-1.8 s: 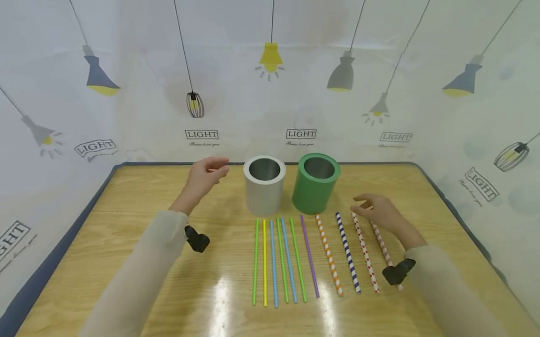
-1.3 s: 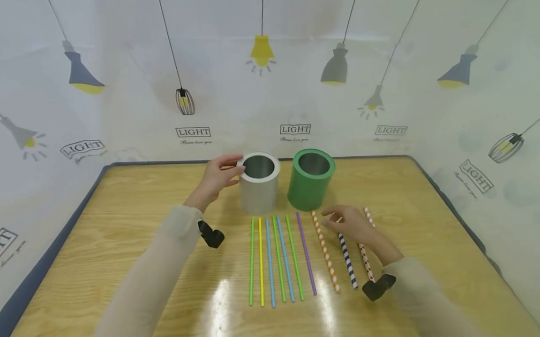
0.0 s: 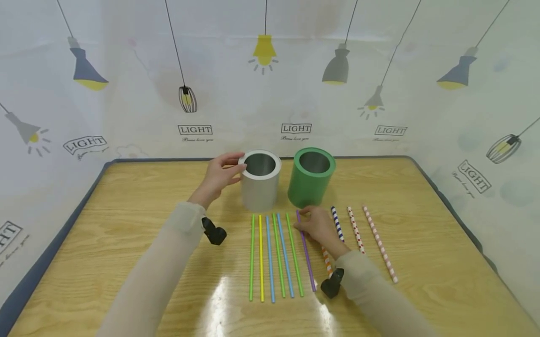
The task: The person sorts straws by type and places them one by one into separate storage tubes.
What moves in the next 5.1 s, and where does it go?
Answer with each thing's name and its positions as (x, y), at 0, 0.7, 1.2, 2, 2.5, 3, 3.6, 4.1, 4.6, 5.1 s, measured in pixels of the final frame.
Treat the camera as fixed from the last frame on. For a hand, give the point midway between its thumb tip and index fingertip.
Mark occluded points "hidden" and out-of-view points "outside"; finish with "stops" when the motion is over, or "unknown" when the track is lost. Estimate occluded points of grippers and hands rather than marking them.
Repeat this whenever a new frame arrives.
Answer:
purple straw: (306, 250) (306, 250) (309, 241) (303, 194) (286, 153) (269, 129) (256, 132) (256, 153) (255, 160) (253, 161)
right hand: (296, 216) (297, 216) (297, 209) (292, 159) (281, 121) (263, 98) (249, 107) (251, 135) (253, 148) (252, 150)

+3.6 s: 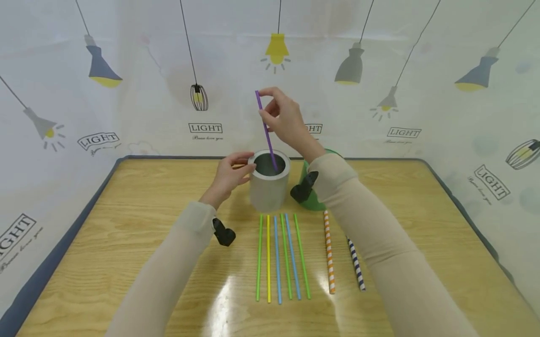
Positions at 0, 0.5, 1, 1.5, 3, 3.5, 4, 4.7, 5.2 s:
purple straw: (267, 132) (266, 153) (265, 160) stops
right hand: (260, 106) (262, 135) (263, 147) (262, 150) (276, 152) (292, 181) (296, 207) (294, 215) (294, 216)

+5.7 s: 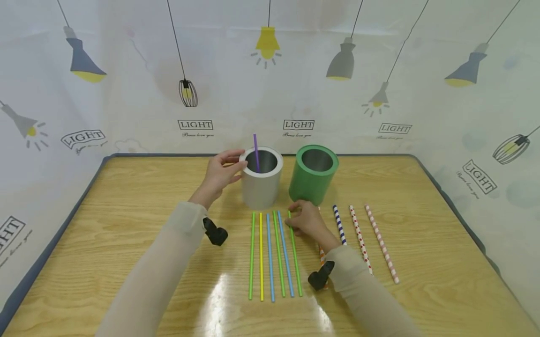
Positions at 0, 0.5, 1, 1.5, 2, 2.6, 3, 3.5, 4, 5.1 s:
green straw: (294, 253) (296, 252) (298, 246) (298, 237) (297, 218) (290, 174) (287, 147) (282, 125) (275, 133) (264, 157)
right hand: (287, 214) (288, 213) (289, 205) (291, 195) (290, 177) (288, 133) (288, 108) (289, 88) (279, 102) (263, 141)

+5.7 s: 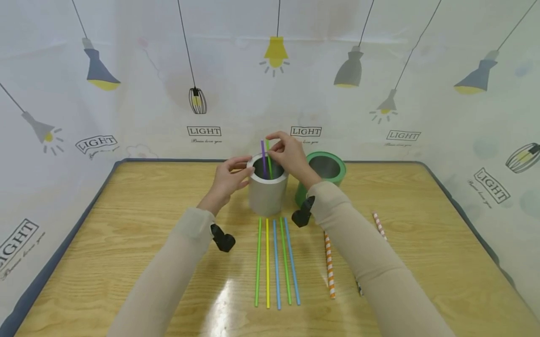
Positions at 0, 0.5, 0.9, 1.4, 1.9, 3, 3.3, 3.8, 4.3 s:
right hand: (269, 146) (272, 145) (278, 154) (283, 173) (288, 197) (285, 219) stops

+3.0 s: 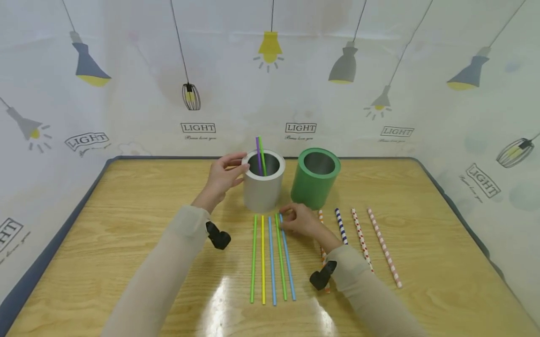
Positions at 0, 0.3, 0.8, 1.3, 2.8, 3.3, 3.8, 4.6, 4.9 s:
blue straw: (288, 256) (288, 256) (289, 256) (293, 256) (297, 240) (296, 216) (294, 186) (281, 127) (278, 127)
right hand: (280, 216) (280, 217) (281, 217) (283, 217) (289, 200) (290, 177) (288, 147) (286, 94) (283, 95)

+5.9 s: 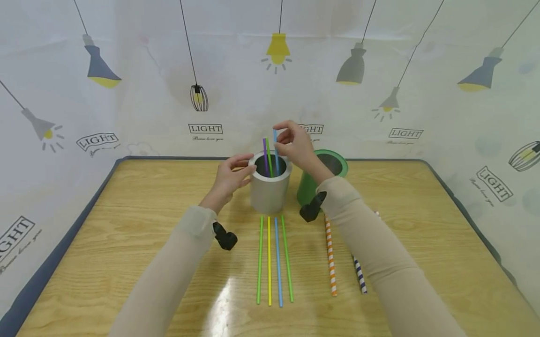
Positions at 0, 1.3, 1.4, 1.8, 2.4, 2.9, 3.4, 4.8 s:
right hand: (275, 138) (270, 144) (271, 143) (273, 145) (282, 159) (287, 175) (291, 194) (282, 218)

